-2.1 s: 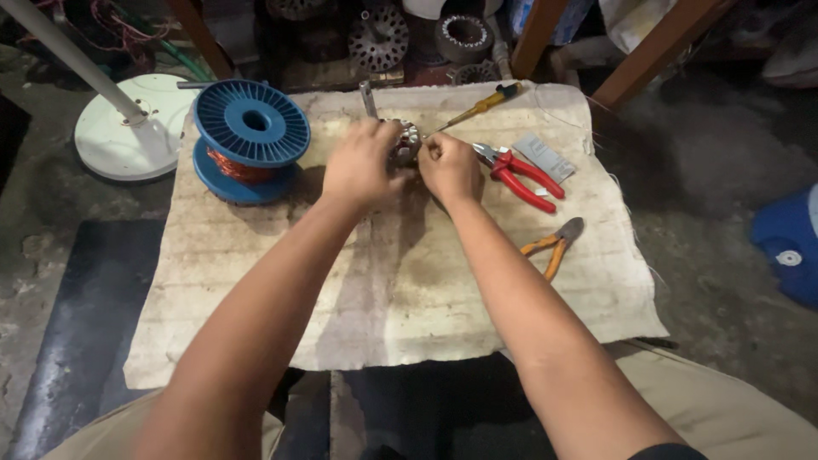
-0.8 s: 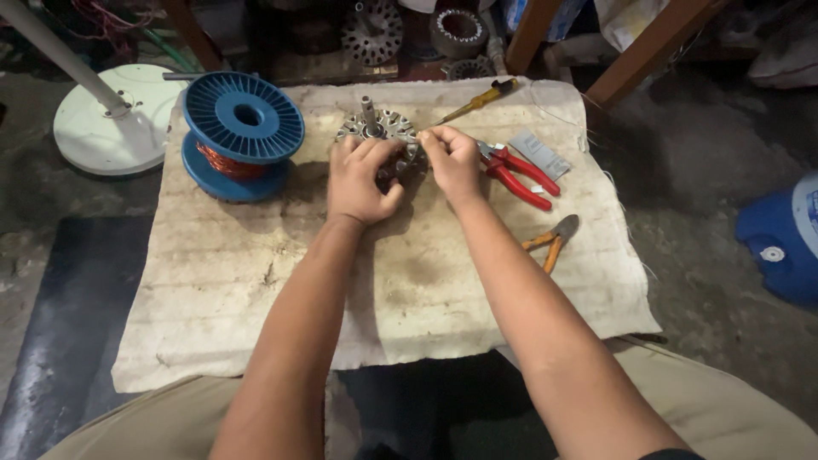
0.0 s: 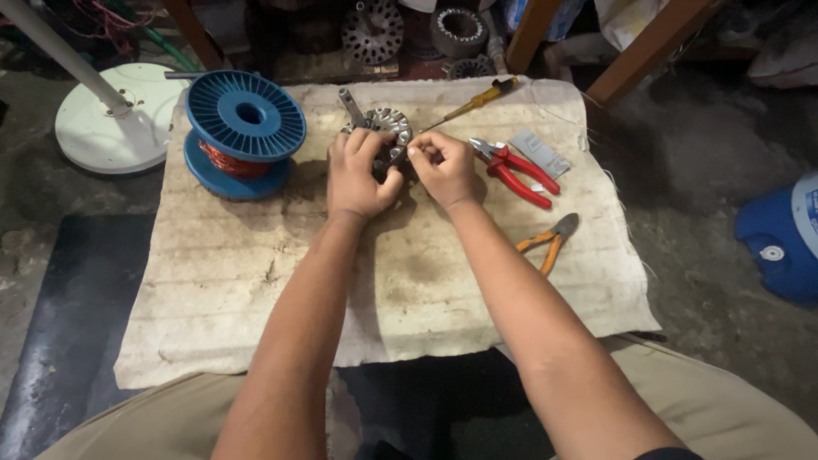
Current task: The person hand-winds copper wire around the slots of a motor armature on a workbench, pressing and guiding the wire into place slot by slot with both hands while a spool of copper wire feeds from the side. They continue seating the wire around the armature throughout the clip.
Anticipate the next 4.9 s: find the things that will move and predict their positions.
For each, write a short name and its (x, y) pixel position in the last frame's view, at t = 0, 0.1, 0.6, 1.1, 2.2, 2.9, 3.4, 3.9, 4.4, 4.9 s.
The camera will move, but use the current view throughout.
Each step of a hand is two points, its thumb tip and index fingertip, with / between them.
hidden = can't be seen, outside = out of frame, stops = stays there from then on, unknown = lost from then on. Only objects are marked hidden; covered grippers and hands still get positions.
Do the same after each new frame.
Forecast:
right hand: (412, 147)/(413, 146) (412, 151)/(413, 150) (412, 153)/(413, 147) (417, 136)/(422, 148) (397, 149)/(398, 141) (407, 149)/(411, 151) (417, 147)/(424, 155) (421, 133)/(422, 141) (428, 130)/(424, 137) (422, 147)/(426, 118)

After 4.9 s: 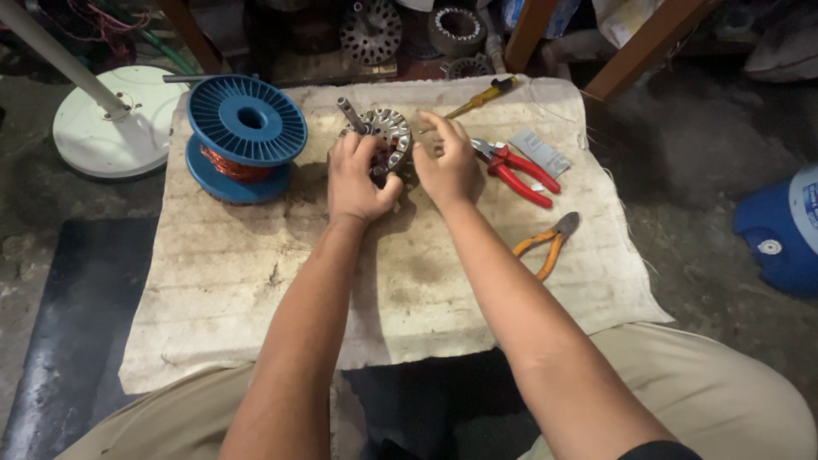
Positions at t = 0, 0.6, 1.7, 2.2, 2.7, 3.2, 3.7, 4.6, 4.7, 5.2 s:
left hand: (392, 175)/(383, 149) (393, 177)/(389, 143) (401, 185)/(397, 156) (400, 183)/(397, 154) (401, 188)/(399, 157) (399, 177)/(397, 140) (396, 173)/(388, 142) (400, 176)/(389, 145) stops
right hand: (421, 147)/(425, 117) (411, 151)/(414, 146) (425, 137)/(426, 145) (429, 138)/(424, 142) (420, 141)/(413, 143) (404, 152)/(403, 146) (412, 150)/(410, 149) (418, 153)/(423, 165) (419, 151)/(426, 164) (424, 139)/(419, 138)

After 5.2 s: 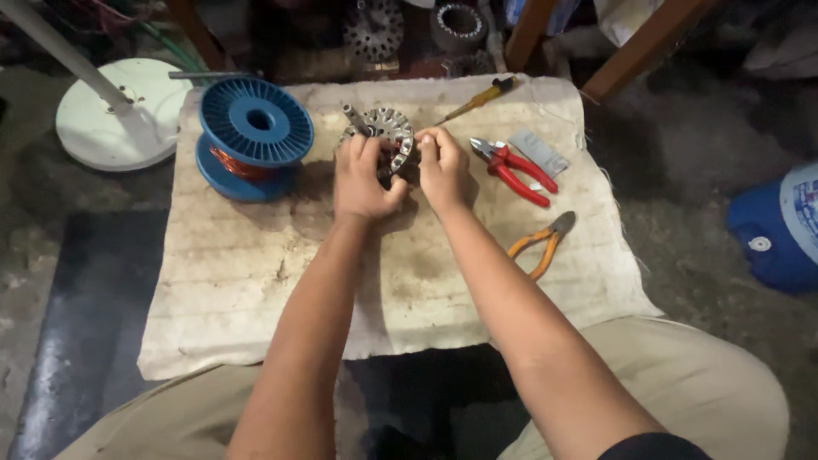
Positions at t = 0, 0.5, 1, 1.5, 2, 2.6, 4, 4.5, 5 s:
left hand: (400, 176)/(389, 146) (398, 185)/(390, 156) (397, 184)/(388, 155) (403, 190)/(396, 158) (398, 172)/(383, 128) (396, 172)/(388, 143) (397, 173)/(388, 149) (396, 168)/(386, 130) (397, 171)/(393, 141)
right hand: (425, 135)/(420, 134) (422, 157)/(418, 161) (431, 143)/(416, 142) (411, 157)/(402, 151) (400, 157)/(395, 145) (411, 156)/(418, 163) (416, 140)/(408, 133) (399, 153)/(400, 138) (410, 148)/(416, 155)

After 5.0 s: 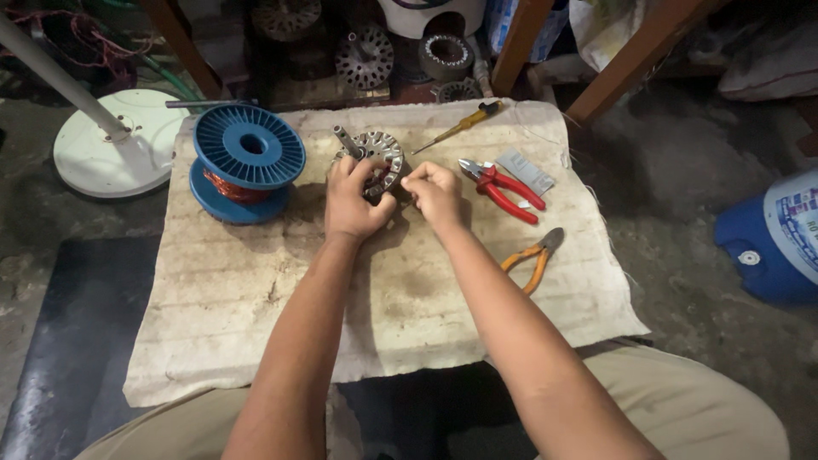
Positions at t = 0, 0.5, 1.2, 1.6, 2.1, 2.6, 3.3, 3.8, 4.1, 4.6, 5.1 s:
left hand: (389, 195)/(385, 166) (390, 193)/(384, 166) (387, 196)/(382, 168) (386, 195)/(380, 168) (385, 195)/(379, 169) (387, 195)/(380, 165) (351, 192)/(342, 223) (452, 235)/(438, 232) (275, 259)/(267, 257) (388, 170)/(394, 194) (453, 179)/(452, 206)
right hand: (402, 173)/(407, 179) (402, 181)/(405, 189) (406, 176)/(409, 165) (405, 176)/(401, 175) (401, 176)/(407, 179) (400, 171)/(402, 166) (398, 168)/(399, 155) (400, 169)/(400, 160) (397, 169)/(396, 159) (398, 168)/(398, 161) (394, 166)/(391, 156)

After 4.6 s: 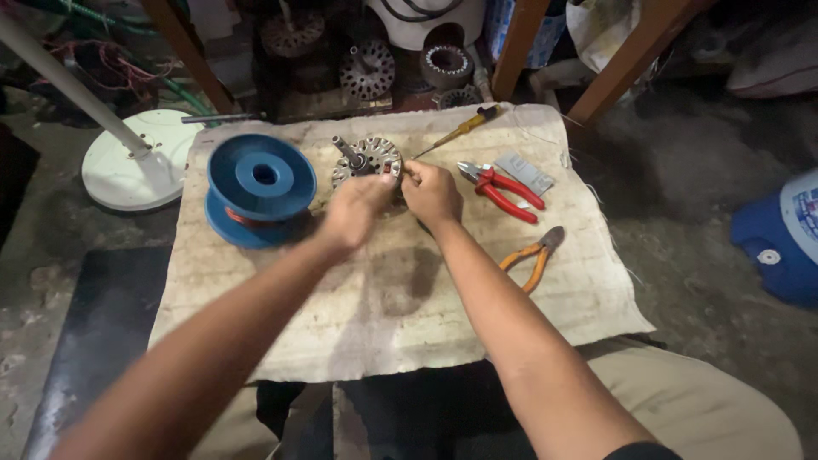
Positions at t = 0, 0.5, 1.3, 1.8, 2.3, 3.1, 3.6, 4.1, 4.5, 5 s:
left hand: (390, 175)/(397, 199) (455, 184)/(455, 210) (387, 204)/(381, 174) (381, 214)/(380, 178) (389, 210)/(390, 185) (388, 206)/(385, 167) (395, 198)/(383, 167) stops
right hand: (402, 175)/(401, 168) (397, 173)/(394, 164) (405, 178)/(404, 169) (412, 162)/(411, 169) (404, 162)/(403, 160) (388, 181)/(386, 162) (402, 178)/(403, 168) (411, 185)/(408, 176) (405, 181)/(409, 171) (399, 187)/(402, 180)

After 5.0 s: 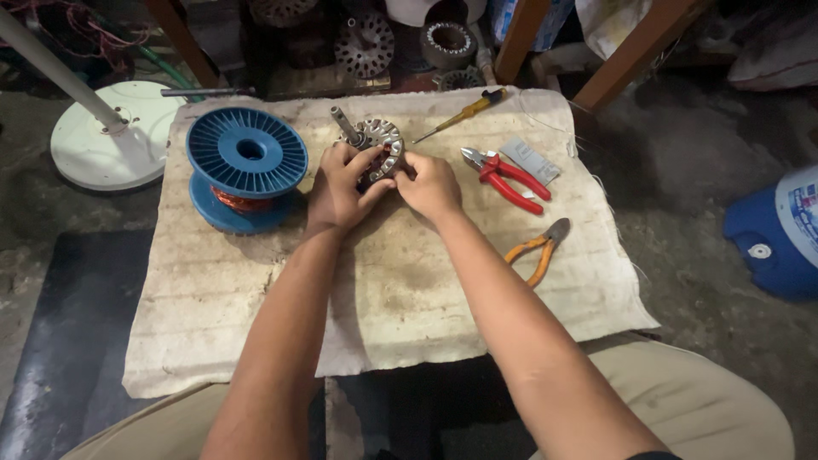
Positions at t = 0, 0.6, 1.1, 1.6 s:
left hand: (393, 185)/(382, 147) (383, 192)/(381, 152) (386, 199)/(392, 162) (388, 200)/(394, 167)
right hand: (395, 170)/(399, 164) (414, 151)/(418, 154) (419, 146)/(420, 151) (404, 149)/(407, 149)

